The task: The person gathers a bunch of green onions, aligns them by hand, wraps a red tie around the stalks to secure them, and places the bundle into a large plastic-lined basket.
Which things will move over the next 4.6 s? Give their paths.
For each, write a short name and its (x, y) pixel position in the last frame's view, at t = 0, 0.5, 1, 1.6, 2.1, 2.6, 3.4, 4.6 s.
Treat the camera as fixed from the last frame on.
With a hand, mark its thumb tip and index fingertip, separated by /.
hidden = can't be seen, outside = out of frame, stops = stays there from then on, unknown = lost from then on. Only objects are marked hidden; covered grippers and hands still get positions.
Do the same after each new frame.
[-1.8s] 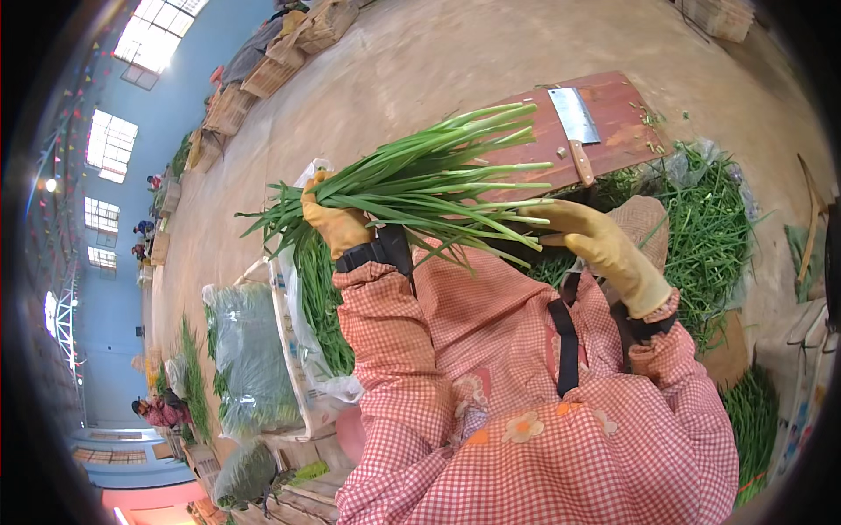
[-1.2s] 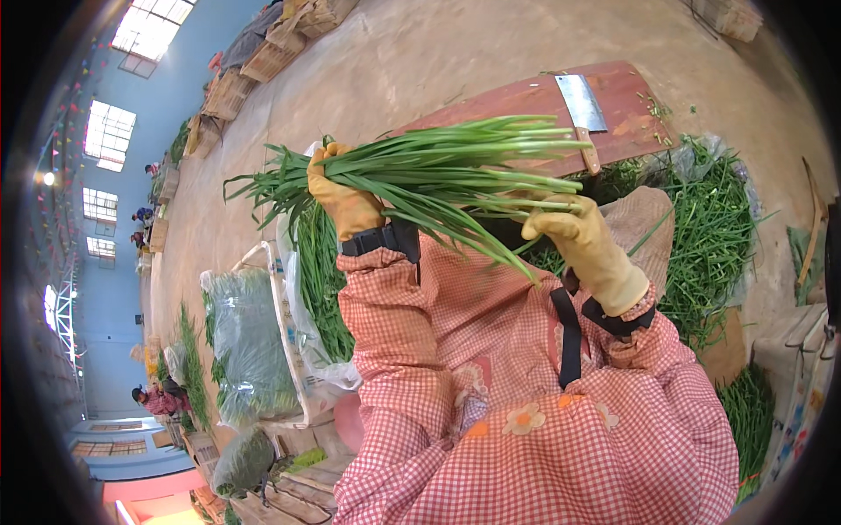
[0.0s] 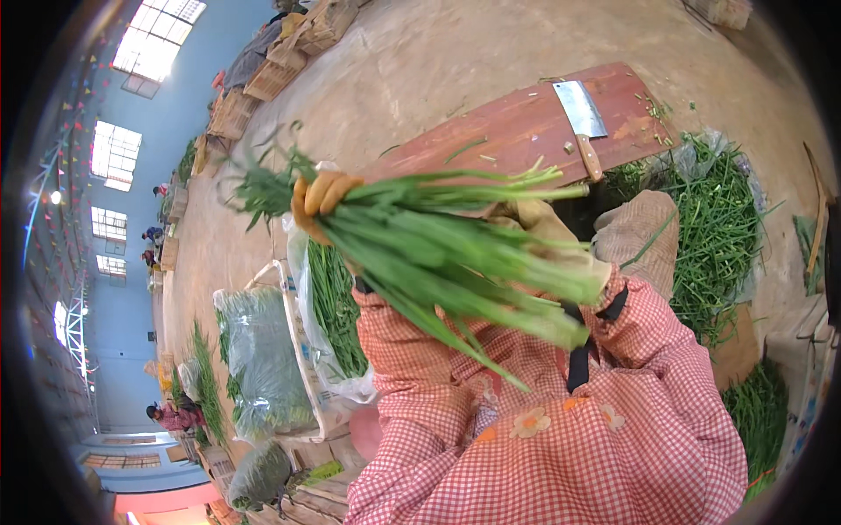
bunch of green onions: (407, 234) (363, 277) (360, 308) (371, 337) (367, 324) (372, 295) (372, 267) (612, 27)
left hand: (292, 190)/(304, 202) (255, 289)/(262, 286) (258, 322)/(267, 322) (265, 350)/(276, 361) (295, 338)/(298, 333) (300, 290)/(295, 275) (303, 268)/(288, 232) (557, 248)/(581, 195)
right hand: (495, 227)/(491, 228) (600, 250)/(598, 238) (527, 295)/(529, 281) (446, 211)/(434, 233) (484, 356)/(454, 317) (470, 342)/(457, 302) (477, 349)/(464, 324) (744, 22)/outside

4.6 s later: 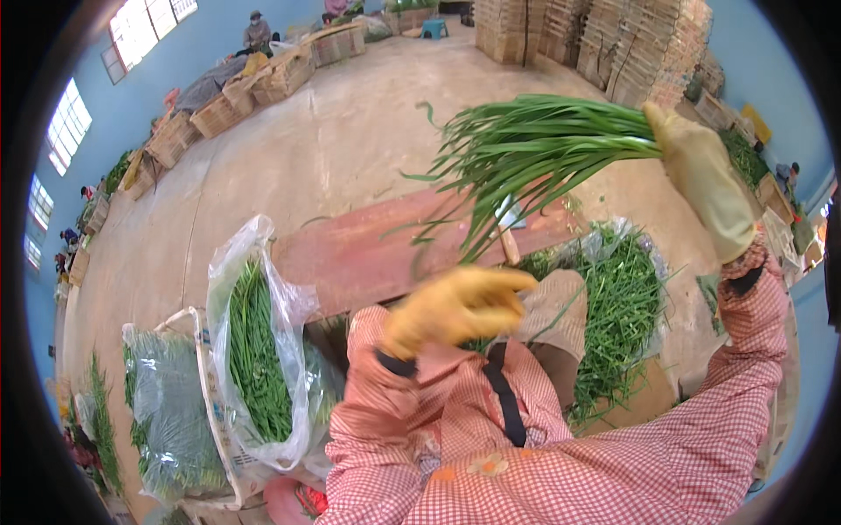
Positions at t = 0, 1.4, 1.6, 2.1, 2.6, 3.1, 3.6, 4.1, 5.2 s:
bunch of green onions: (559, 138) (317, 188) (393, 176) (405, 162) (384, 148) (422, 176) (373, 204) (368, 217) (380, 213)
left hand: (505, 305)/(521, 267) (328, 173)/(332, 162) (419, 198)/(418, 189) (426, 231)/(421, 220) (437, 225)/(430, 210) (462, 243)/(457, 230) (422, 210)/(425, 210) (420, 238)/(412, 214) (405, 214)/(413, 207)
right hand: (665, 131)/(655, 114) (470, 251)/(473, 219) (414, 194)/(415, 162) (396, 196)/(396, 175) (395, 190)/(394, 175) (412, 84)/(405, 84) (457, 244)/(464, 215) (454, 256)/(452, 251) (470, 265)/(455, 249)

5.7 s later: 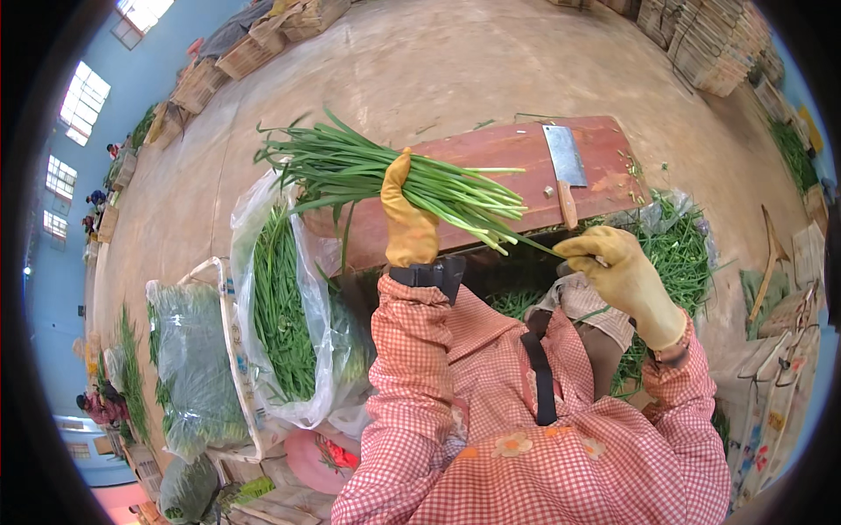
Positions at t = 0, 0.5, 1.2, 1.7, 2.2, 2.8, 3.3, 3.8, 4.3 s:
bunch of green onions: (388, 177) (350, 175) (360, 207) (368, 211) (352, 215) (337, 199) (362, 161) (327, 163) (341, 169)
left hand: (402, 158)/(412, 153) (370, 156)/(381, 161) (374, 187)/(387, 181) (369, 189)/(378, 184) (347, 197)/(356, 186) (394, 198)/(412, 193) (414, 188)/(431, 172) (188, 254)/(200, 245) (195, 241)/(213, 224)
right hand: (574, 265)/(563, 252) (568, 274)/(563, 244) (488, 234)/(494, 232) (492, 258)/(489, 250) (568, 264)/(562, 273) (442, 262)/(451, 191) (482, 226)/(477, 191) (418, 181)/(395, 141) (434, 197)/(426, 177)

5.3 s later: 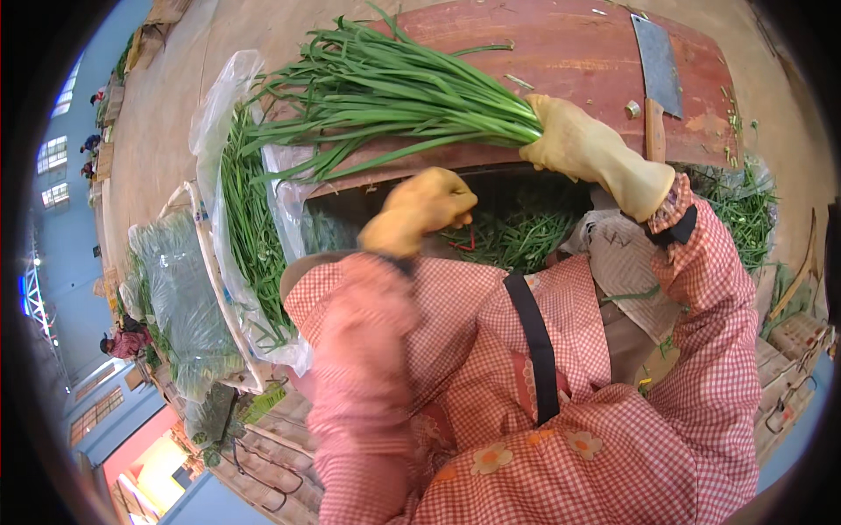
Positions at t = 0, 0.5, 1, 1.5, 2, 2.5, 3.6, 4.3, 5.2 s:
bunch of green onions: (414, 98) (416, 104) (421, 103) (410, 84) hidden outside hidden (370, 84) (379, 98)
red tie strip: (463, 243) (465, 246) (467, 251) (471, 257) (391, 98) (476, 165) (455, 65) (455, 77) (468, 84)
left hand: (471, 201)/(463, 208) (474, 212)/(469, 209) (478, 214)/(477, 223) (488, 289)/(492, 281) (415, 180)/(425, 150) (458, 241)/(474, 228) (452, 110)/(458, 104) (439, 126)/(449, 123) (447, 112)/(438, 81)
right hand: (531, 149)/(530, 129) (524, 158)/(520, 128) (518, 156)/(518, 133) (540, 134)/(520, 112) outside outside unknown

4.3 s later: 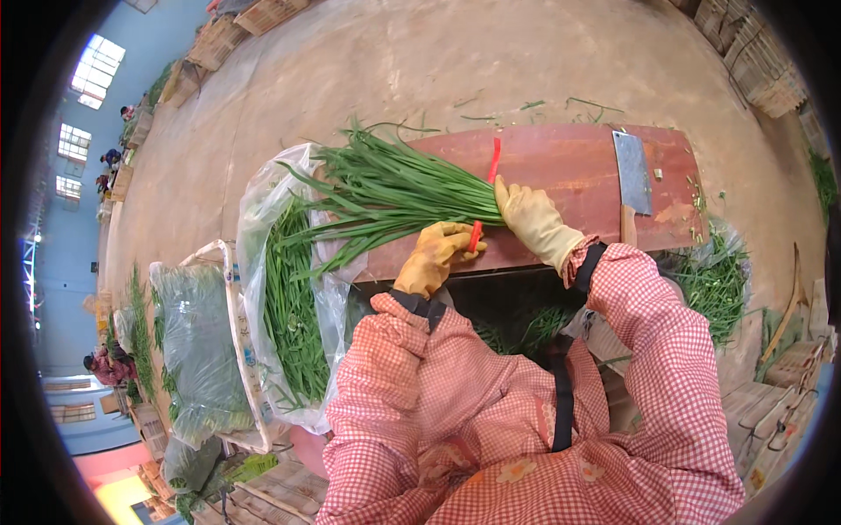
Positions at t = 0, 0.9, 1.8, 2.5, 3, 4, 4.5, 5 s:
bunch of green onions: (414, 190) (422, 205) (427, 208) (426, 210) (428, 210) (428, 213) (429, 210) (397, 210)
left hand: (471, 233)/(476, 231) (474, 221)/(470, 195) (471, 219)/(468, 192) (477, 224)/(468, 201) (475, 228)/(467, 203) (465, 224)/(466, 200) (469, 230)/(474, 196) (479, 234)/(472, 180)
right hand: (515, 203)/(507, 185) (537, 207)/(524, 180) (487, 262)/(490, 256) (540, 221)/(539, 220) (539, 222)/(544, 221) (489, 257)/(492, 251) (520, 246)/(521, 227) (507, 204)/(499, 171)

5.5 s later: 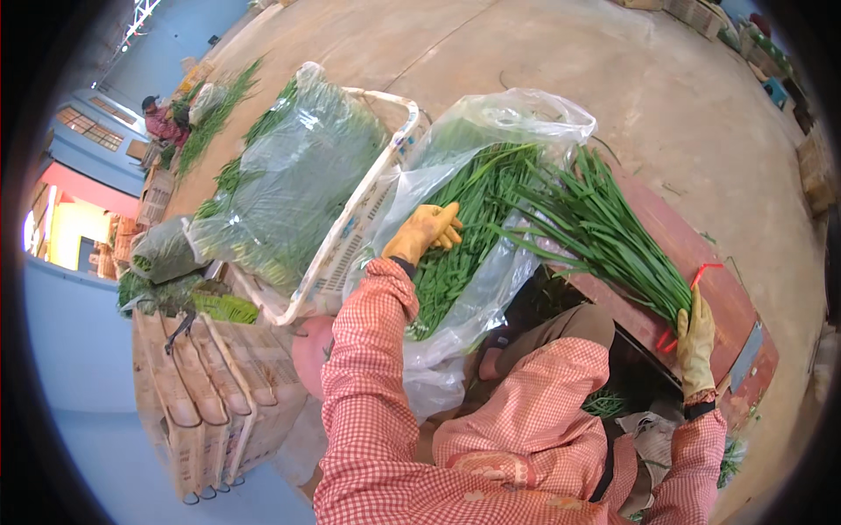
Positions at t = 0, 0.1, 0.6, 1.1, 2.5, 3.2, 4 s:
bunch of green onions: (618, 243) (618, 240) (594, 206) stops
clear plastic bag of greens: (473, 223) (473, 223) (486, 206) (479, 170) (470, 192) (475, 175) (460, 195)
left hand: (458, 203)/(459, 224) (463, 178)/(472, 205) (486, 132)/(481, 122) (534, 163)/(508, 139) (543, 169)/(510, 137) (511, 158)/(496, 145) (519, 158)/(500, 142)
right hand: (683, 313)/(699, 285) (686, 316)/(704, 284) (549, 132)/(547, 105) (559, 77)/(559, 74) (550, 116)/(551, 121) (559, 107)/(560, 98) (515, 147)/(516, 136)

